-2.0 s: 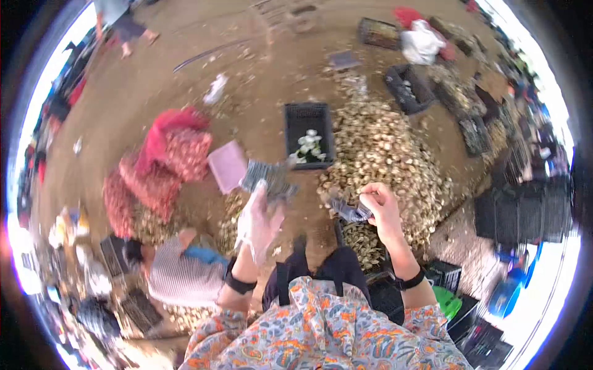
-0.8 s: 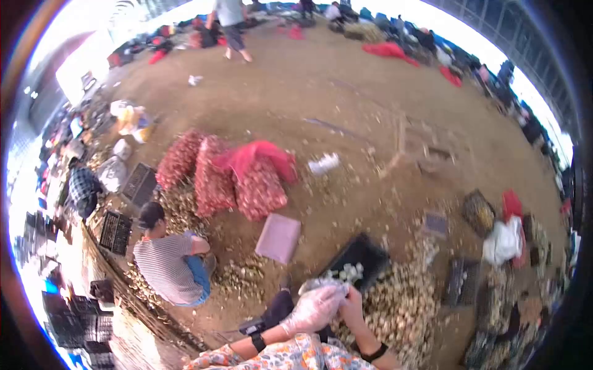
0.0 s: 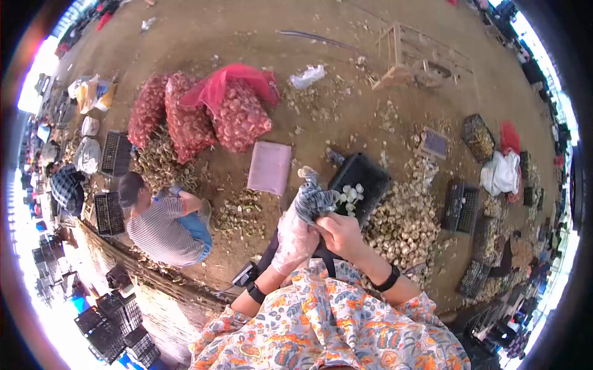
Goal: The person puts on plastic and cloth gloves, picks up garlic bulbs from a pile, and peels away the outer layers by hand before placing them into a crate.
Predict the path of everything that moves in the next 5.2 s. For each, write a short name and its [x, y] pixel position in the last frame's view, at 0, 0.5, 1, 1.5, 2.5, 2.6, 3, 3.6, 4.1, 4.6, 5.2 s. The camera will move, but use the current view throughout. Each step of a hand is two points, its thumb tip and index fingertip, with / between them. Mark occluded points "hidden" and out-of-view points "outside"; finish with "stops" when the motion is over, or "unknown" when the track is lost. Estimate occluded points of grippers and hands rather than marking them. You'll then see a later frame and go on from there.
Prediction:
left hand: [314, 218]/[323, 199] [297, 192]/[298, 182] [287, 192]/[292, 175] [303, 164]/[303, 161] [320, 157]/[324, 157] [318, 152]/[322, 152] [315, 153]/[317, 152] [315, 160]/[316, 165] [302, 169]/[302, 170] [299, 169]/[301, 166] [282, 158]/[285, 157]
right hand: [319, 228]/[318, 223] [308, 200]/[309, 196] [299, 175]/[298, 172] [315, 163]/[316, 162] [323, 162]/[324, 161] [321, 163]/[322, 162] [315, 157]/[316, 158] [304, 169]/[308, 170] [300, 176]/[301, 176] [334, 156]/[333, 155] [296, 172]/[296, 171]

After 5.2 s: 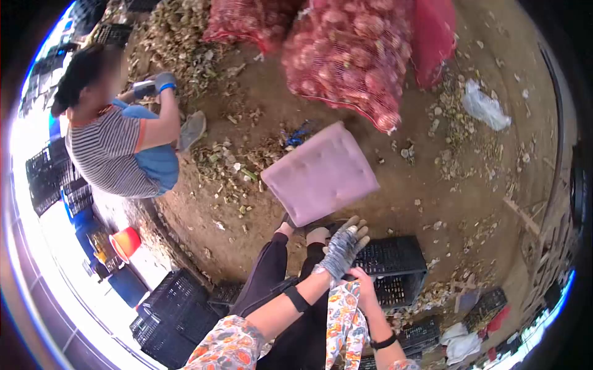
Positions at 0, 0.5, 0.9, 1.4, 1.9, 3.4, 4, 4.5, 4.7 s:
left hand: [350, 229]/[357, 218] [329, 243]/[337, 235] [311, 261]/[320, 257] [311, 352]/[321, 336] outside outside outside outside outside
right hand: [342, 280]/[345, 273] [312, 308]/[321, 304] [303, 335]/[306, 332] [313, 365]/[321, 349] outside/[324, 369] outside outside outside unknown

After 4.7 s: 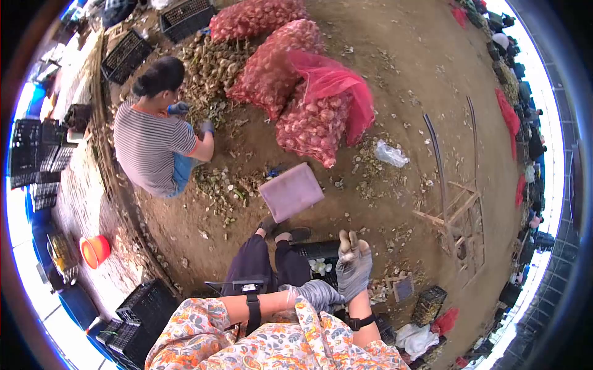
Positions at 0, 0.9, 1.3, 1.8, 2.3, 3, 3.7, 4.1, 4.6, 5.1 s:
left hand: [328, 305]/[340, 302] [359, 251]/[360, 241] [368, 257]/[372, 256] [383, 260]/[383, 257] [403, 272]/[401, 264] [420, 280]/[415, 278] [464, 263]/[458, 263] [461, 283]/[453, 283] [450, 315]/[444, 311] [432, 318]/[430, 316]
right hand: [365, 245]/[355, 236] [364, 255]/[367, 244] [376, 268]/[377, 255] [384, 264]/[390, 256] [399, 265]/[393, 256] [408, 285]/[416, 278] [444, 260]/[443, 258] [451, 277]/[451, 278] [442, 303]/[440, 301] [390, 327]/[389, 323]

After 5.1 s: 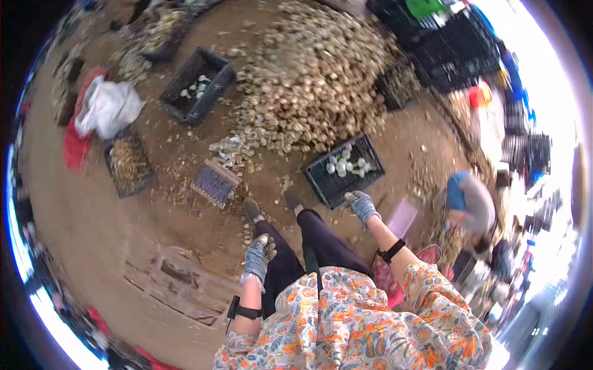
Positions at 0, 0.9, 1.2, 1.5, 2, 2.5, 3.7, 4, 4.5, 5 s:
small wooden stool with woven seat: [215, 182] [215, 182] [215, 182] [215, 182] [215, 182] [213, 178] [261, 154] [262, 155] [243, 158] [223, 164]
left hand: [264, 238]/[266, 236] [264, 178]/[265, 179] [275, 171]/[276, 171] [265, 172]/[263, 173] [234, 154]/[232, 152] [242, 147]/[253, 143] [218, 177]/[219, 172] [224, 179]/[223, 178] [219, 155]/[224, 150] [241, 146]/[243, 142]
right hand: [344, 196]/[345, 199] [324, 218]/[329, 226] [323, 189]/[332, 189] [314, 155]/[316, 156] [250, 162]/[252, 162] [224, 183]/[224, 184] [265, 161]/[269, 162] [268, 166]/[275, 166] [252, 170]/[252, 169] [239, 181]/[240, 182]

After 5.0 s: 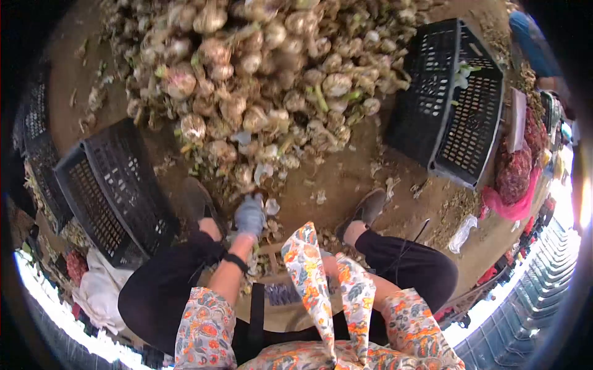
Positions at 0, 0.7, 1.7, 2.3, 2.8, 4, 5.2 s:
small wooden stool with woven seat: [276, 276] [299, 268] stops
garlic bulb with green stem: hidden outside [318, 300] [324, 290] [328, 279] [332, 272] [291, 262]
left hand: [263, 206]/[260, 194] outside [318, 318]/[310, 300] [320, 304]/[318, 279] [326, 295]/[327, 274] [330, 290]/[330, 267] [277, 266]/[292, 255]
right hand: [325, 275]/[323, 268] [425, 359]/[438, 338] [336, 291]/[329, 281] [341, 289]/[334, 277] [337, 272]/[337, 257] [338, 273]/[343, 258] [325, 299]/[319, 282]

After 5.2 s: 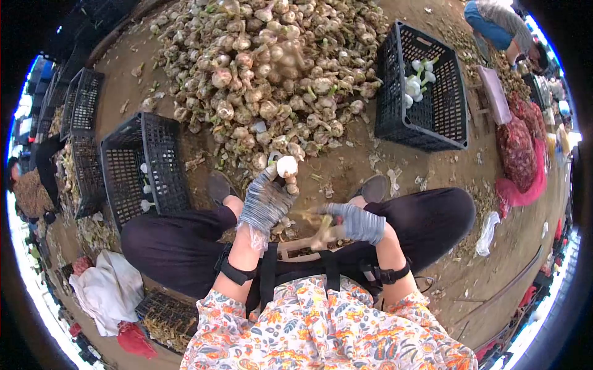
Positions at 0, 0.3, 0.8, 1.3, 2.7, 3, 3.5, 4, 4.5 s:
garlic bulb with green stem: [286, 166] [297, 183] [308, 191] [306, 189] [303, 187] [298, 188] [296, 190] [285, 182] [133, 156]
left hand: [273, 165]/[287, 161] [279, 176]/[289, 169] [300, 183]/[302, 174] [297, 185]/[301, 175] [291, 186]/[297, 173] [289, 185]/[294, 173] [288, 188]/[291, 172] [271, 180]/[276, 173] [156, 172]/[167, 158]
right hand: [326, 226]/[319, 214] [313, 190]/[316, 171] [318, 182]/[317, 181] [318, 186]/[315, 183] [316, 185]/[313, 181] [315, 182]/[312, 182] [309, 189]/[310, 182] [295, 189]/[303, 179] [333, 126]/[332, 131]

